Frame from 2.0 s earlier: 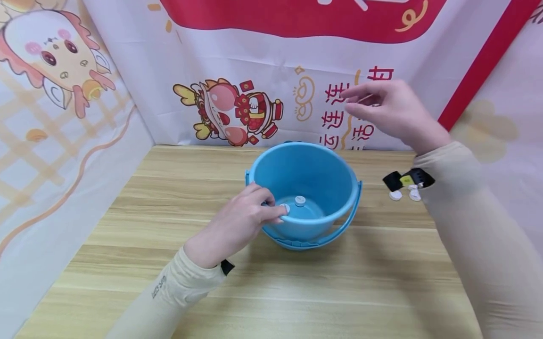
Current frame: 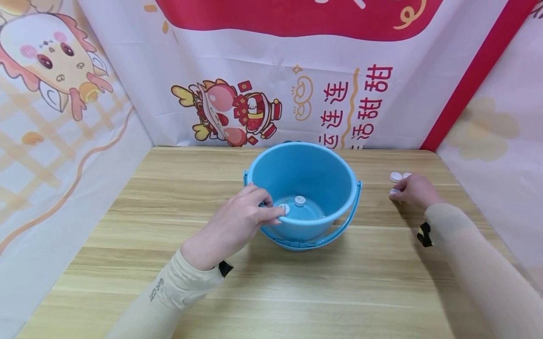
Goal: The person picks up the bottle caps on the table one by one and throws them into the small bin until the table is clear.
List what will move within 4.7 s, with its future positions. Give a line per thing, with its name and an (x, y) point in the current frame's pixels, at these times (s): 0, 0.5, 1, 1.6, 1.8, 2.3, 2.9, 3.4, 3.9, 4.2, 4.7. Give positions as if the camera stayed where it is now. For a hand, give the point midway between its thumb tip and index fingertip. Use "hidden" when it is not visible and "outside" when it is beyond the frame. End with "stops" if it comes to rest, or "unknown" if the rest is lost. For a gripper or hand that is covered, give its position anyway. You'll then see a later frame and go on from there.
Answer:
white bottle cap: (395, 192) (394, 192) (392, 191) (391, 153) (385, 138) (341, 116) (287, 128) (282, 129) (283, 193) hidden hidden
left hand: (279, 219) (278, 220) (278, 219) (278, 220) (277, 218) (269, 216) stops
right hand: (386, 195) (387, 196) (384, 193) (380, 154) (375, 138) (334, 117) (279, 127) (273, 129) (279, 127) (291, 125) (349, 129)

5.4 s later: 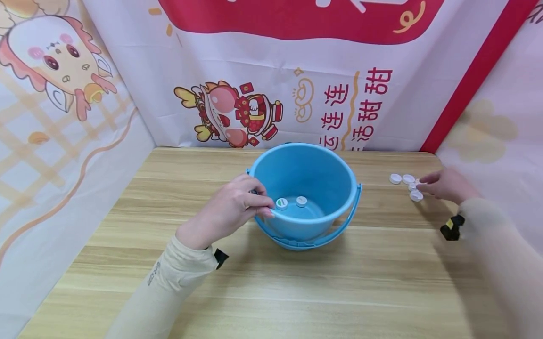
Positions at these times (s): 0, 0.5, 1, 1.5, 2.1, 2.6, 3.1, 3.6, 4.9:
white bottle cap: (417, 195) (414, 196) (415, 194) (416, 195) (410, 191) (389, 149) (339, 116) (303, 116) hidden
right hand: (411, 185) (408, 196) (409, 197) (409, 198) (404, 193) (378, 148) (331, 118) (297, 116) (324, 119)

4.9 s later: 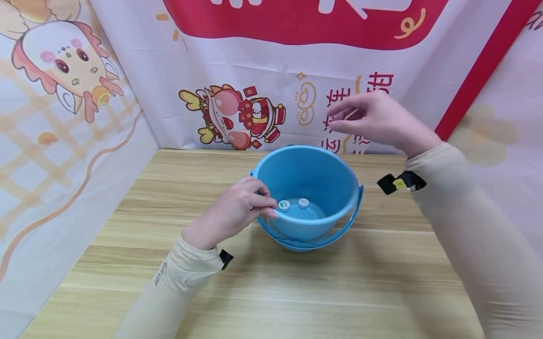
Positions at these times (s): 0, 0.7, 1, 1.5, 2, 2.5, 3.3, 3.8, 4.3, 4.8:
white bottle cap: (397, 181) (397, 181) (397, 181) (396, 181) (395, 181) (392, 176) (374, 143) (336, 115) (304, 119) (299, 123)
right hand: (326, 122) (399, 160) (397, 180) (390, 181) (386, 182) (381, 175) (364, 142) (326, 116) (294, 119) (289, 124)

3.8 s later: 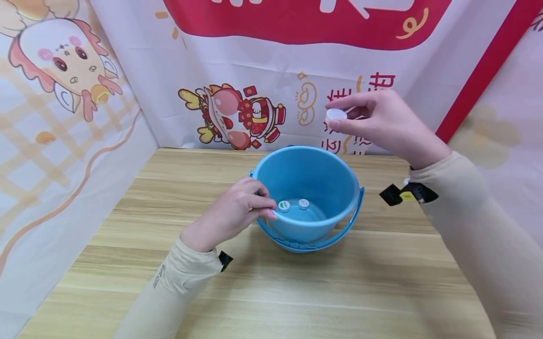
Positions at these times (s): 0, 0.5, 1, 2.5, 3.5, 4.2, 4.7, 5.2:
white bottle cap: (336, 117) (302, 120) (298, 124) hidden hidden hidden hidden hidden
white bottle cap: (409, 183) (409, 183) (409, 183) (409, 183) (409, 183) (407, 162) (395, 137) (356, 114)
right hand: (326, 117) (293, 120) (288, 125) (394, 141) (402, 182) (397, 163) (385, 138) (348, 114)

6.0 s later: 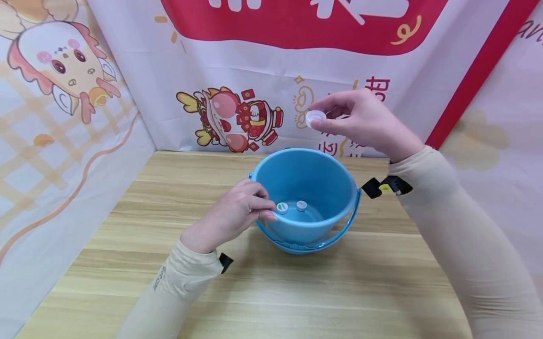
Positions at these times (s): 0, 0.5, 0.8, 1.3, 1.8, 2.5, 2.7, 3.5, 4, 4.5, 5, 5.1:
white bottle cap: (316, 119) (311, 122) (306, 143) (318, 215) stops
white bottle cap: (412, 193) (412, 193) (412, 193) (412, 193) (412, 193) (412, 193) (412, 193) (408, 193) (399, 170) (366, 136) (326, 124) (320, 124)
right hand: (307, 117) (303, 122) (302, 125) (309, 125) (358, 126) (411, 180) (413, 192) (403, 195) (392, 171) (361, 139) (322, 127) (317, 127)

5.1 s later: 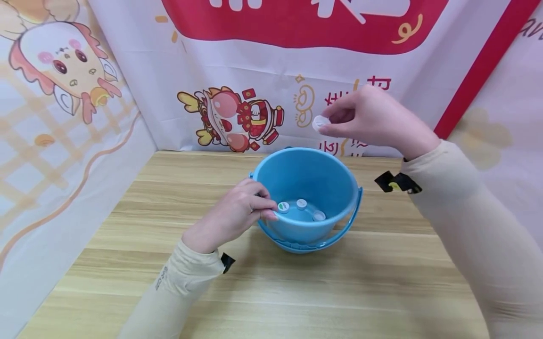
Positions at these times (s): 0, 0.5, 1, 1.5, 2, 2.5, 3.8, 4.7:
white bottle cap: (321, 123) (303, 129) (297, 135) (292, 170) hidden hidden hidden hidden
white bottle cap: (418, 187) (418, 187) (418, 187) (418, 187) (418, 187) (418, 187) (416, 186) (397, 148)
right hand: (317, 127) (298, 132) (291, 136) (289, 139) (318, 129) (389, 140) (411, 188) (387, 150)

